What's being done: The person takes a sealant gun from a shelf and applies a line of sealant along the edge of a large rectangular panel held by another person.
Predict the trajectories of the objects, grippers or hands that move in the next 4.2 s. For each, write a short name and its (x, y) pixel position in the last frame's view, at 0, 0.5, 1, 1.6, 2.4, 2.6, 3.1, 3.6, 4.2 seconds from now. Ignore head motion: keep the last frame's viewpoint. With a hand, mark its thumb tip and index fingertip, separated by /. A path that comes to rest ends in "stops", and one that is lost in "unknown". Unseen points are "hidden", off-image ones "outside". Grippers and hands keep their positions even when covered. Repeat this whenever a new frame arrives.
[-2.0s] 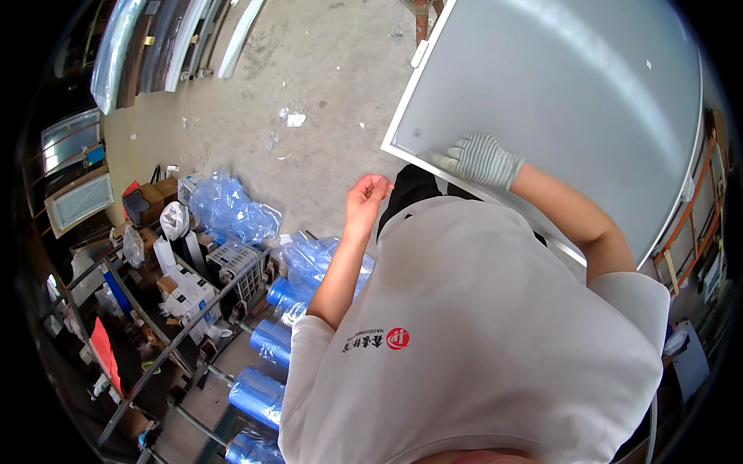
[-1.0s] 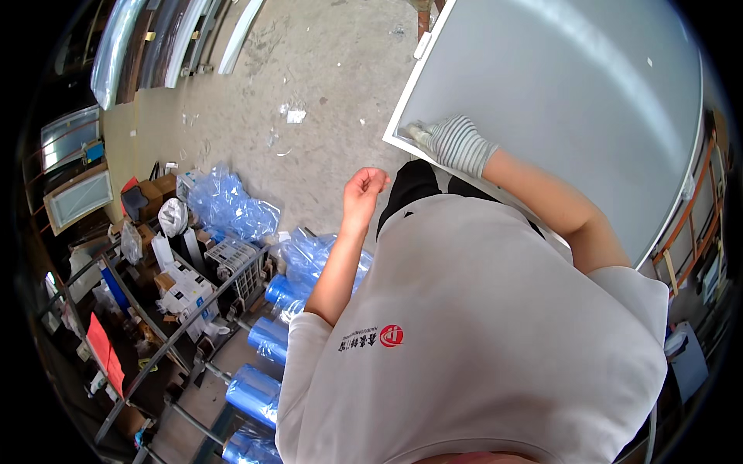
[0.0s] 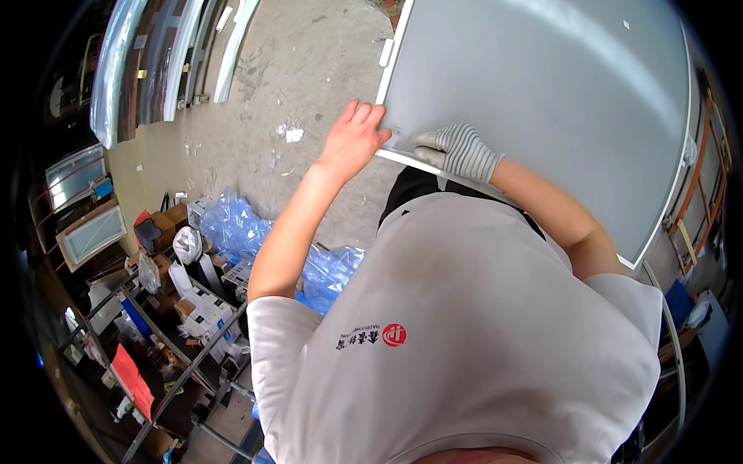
metal scraper blade with green string: (413, 145) (410, 137) (403, 137) (391, 137) (403, 137) (428, 153) (388, 141) (386, 140) (391, 129)
left hand: (374, 138)/(382, 135) (370, 145)/(380, 139) (287, 108)/(265, 96) (365, 183)/(356, 168) (384, 189)/(377, 177) (383, 187)/(377, 175) (378, 189)/(372, 179) (379, 191)/(374, 183) (381, 195)/(376, 186)
right hand: (421, 154)/(415, 145) (428, 147)/(420, 136) (421, 139)/(418, 132) (412, 134)/(390, 134) (432, 141)/(411, 140) (444, 154)/(424, 149) (396, 138)/(398, 133) (394, 135)/(398, 133) (394, 128)/(402, 125)

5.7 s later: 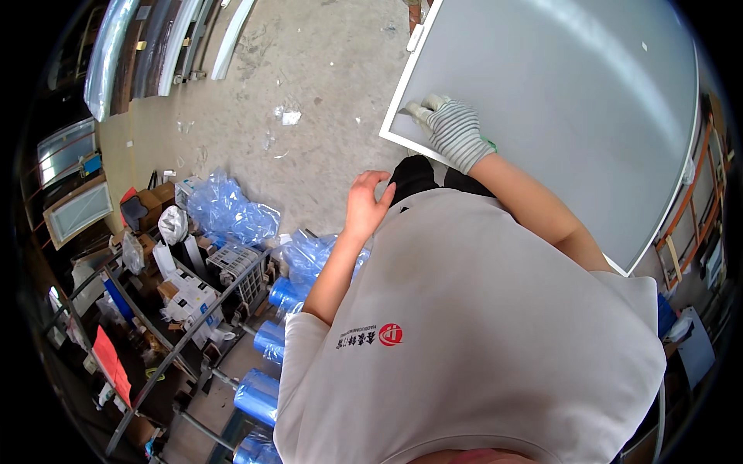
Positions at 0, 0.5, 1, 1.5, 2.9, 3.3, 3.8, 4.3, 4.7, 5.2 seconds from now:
metal scraper blade with green string: (406, 111) (402, 121) (403, 133) (409, 139) (398, 132) (399, 133) (397, 131) (398, 129) (397, 132) (424, 119)
left hand: (391, 186)/(387, 176) (393, 183)/(388, 174) (393, 186)/(388, 178) (394, 181)/(390, 173) (400, 184)/(396, 176) (399, 184)/(394, 176) (398, 185)/(394, 177) (400, 185)/(396, 177) (395, 166)/(389, 163) (391, 130)/(377, 132)
right hand: (423, 120)/(414, 112) (411, 116)/(411, 112) (414, 126)/(413, 125) (421, 145)/(407, 137) (410, 135)/(405, 129) (411, 137)/(403, 130) (409, 133)/(408, 128) (403, 131)/(411, 128) (411, 136)/(406, 128) (437, 121)/(429, 117)

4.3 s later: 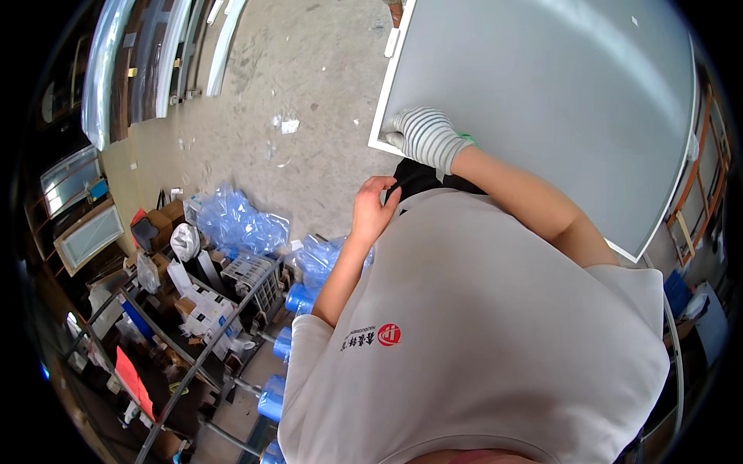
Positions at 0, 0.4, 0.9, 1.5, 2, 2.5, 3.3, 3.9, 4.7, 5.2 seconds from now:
metal scraper blade with green string: (389, 136) (388, 139) (412, 123) (414, 132) (420, 131) (426, 127) (503, 103) (464, 125) (419, 151) (390, 128)
left hand: (397, 191)/(392, 183) (389, 172)/(383, 170) (382, 137)/(369, 139) (363, 154)/(366, 151) (372, 148)/(375, 152) (375, 149)/(369, 143) (449, 123)/(445, 116) (411, 197)/(407, 209) (391, 171)/(389, 170) (381, 167)/(381, 166)
right hand: (393, 137)/(402, 133) (401, 142)/(397, 134) (425, 125)/(417, 121) (428, 134)/(423, 131) (434, 133)/(429, 130) (441, 128)/(434, 123) (511, 108)/(505, 100) (482, 125)/(473, 114) (440, 152)/(425, 144) (410, 131)/(396, 128)

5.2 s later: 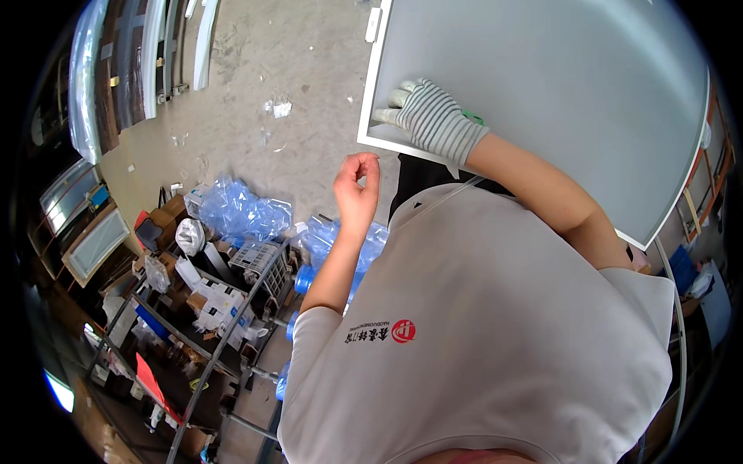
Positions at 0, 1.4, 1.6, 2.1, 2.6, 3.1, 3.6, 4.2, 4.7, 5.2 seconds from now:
metal scraper blade with green string: (381, 119) (381, 122) (378, 129) (381, 131) (380, 123) (402, 128) (382, 113) (386, 115) (382, 117) (380, 125)
right hand: (403, 122)/(387, 118) (397, 121)/(396, 116) (390, 129)/(394, 122) (397, 124)/(386, 120) (394, 118)/(379, 118) (410, 122)/(397, 126) (398, 115)/(394, 108) (395, 115)/(393, 110) (390, 121)/(392, 117) (385, 125)/(398, 120)

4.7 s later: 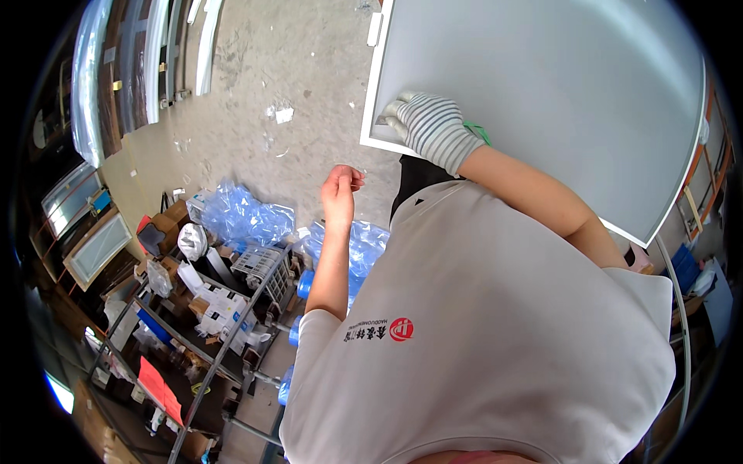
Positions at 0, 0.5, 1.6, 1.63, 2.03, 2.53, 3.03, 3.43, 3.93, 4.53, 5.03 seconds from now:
metal scraper blade with green string: (384, 121) (382, 128) (387, 124) (386, 123) (377, 132) (389, 125) (379, 129) (386, 134) (410, 132) (406, 126) (513, 100)
thin strip of clear plastic film: (440, 195) (440, 195) (440, 195) (440, 195) (440, 195) (440, 195) (440, 195) (440, 195) (440, 195) (440, 195) (472, 189)
left hand: (347, 172)/(357, 175) (360, 167)/(365, 173) (362, 169)/(366, 175) (364, 169)/(367, 175) (366, 164)/(370, 170) (365, 167)/(369, 172) (367, 165)/(371, 170) (371, 164)/(373, 170) (368, 164)/(363, 160) (429, 179)/(430, 175) (465, 199)/(458, 194)
right hand: (392, 124)/(394, 120) (387, 128)/(399, 123) (393, 120)/(405, 117) (392, 120)/(404, 117) (397, 128)/(391, 122) (400, 122)/(408, 118) (402, 123)/(399, 118) (398, 133)/(394, 126) (419, 128)/(409, 131) (426, 123)/(410, 128) (523, 103)/(514, 96)

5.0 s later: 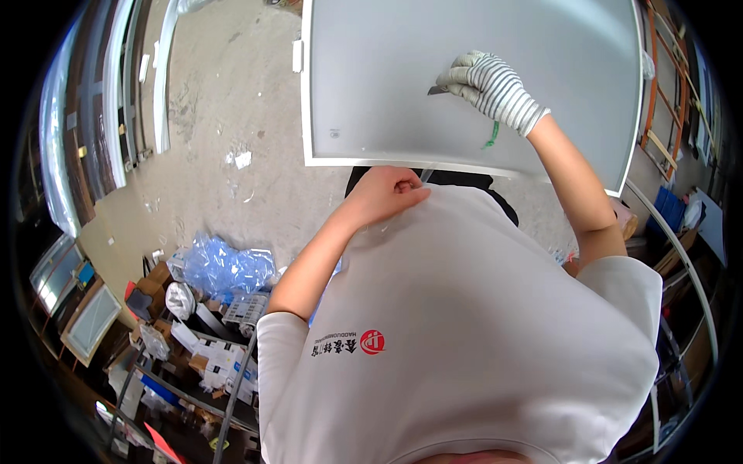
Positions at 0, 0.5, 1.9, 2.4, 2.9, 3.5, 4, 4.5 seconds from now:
metal scraper blade with green string: (443, 88) (525, 76) (525, 76) (501, 80) (347, 118) (331, 140) (330, 152) (344, 127)
thin strip of clear plastic film: (423, 181) (537, 218) (180, 409) hidden hidden hidden hidden hidden
left hand: (421, 194)/(414, 192) (574, 138)/(563, 159) (183, 416)/(169, 417) (310, 148)/(284, 150) (291, 193)/(293, 187) (346, 192)/(350, 189) (349, 189)/(354, 188) (355, 188)/(349, 188)
right hand: (454, 88)/(445, 84) (575, 204)/(589, 191) (539, 96)/(538, 74) (511, 82)/(512, 78) (351, 118)/(352, 115) (338, 143)/(341, 134) (334, 145)/(339, 137) (356, 125)/(357, 126)

